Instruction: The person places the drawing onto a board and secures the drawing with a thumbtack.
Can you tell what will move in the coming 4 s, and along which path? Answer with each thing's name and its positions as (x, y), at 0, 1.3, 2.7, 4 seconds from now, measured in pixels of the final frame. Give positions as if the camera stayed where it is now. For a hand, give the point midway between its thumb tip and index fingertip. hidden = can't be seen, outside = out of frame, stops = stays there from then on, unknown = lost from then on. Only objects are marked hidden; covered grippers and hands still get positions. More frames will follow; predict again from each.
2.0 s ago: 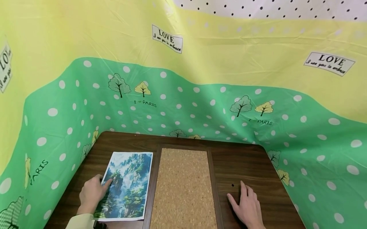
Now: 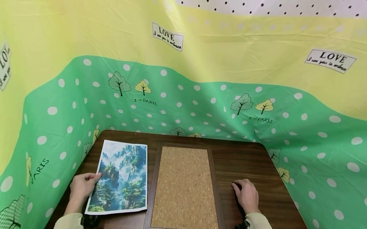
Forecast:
landscape drawing: (121, 175) (142, 178) (179, 181) (186, 183)
left hand: (103, 175) (126, 178) (164, 177) (171, 180)

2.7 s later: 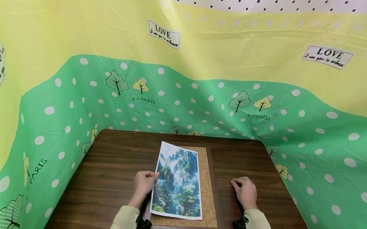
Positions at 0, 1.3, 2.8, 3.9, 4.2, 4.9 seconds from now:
small black thumbtack: (231, 180) (231, 180) (200, 157) (185, 152) stops
left hand: (163, 176) (170, 179) stops
right hand: (238, 182) (238, 182) (206, 159) (191, 154) stops

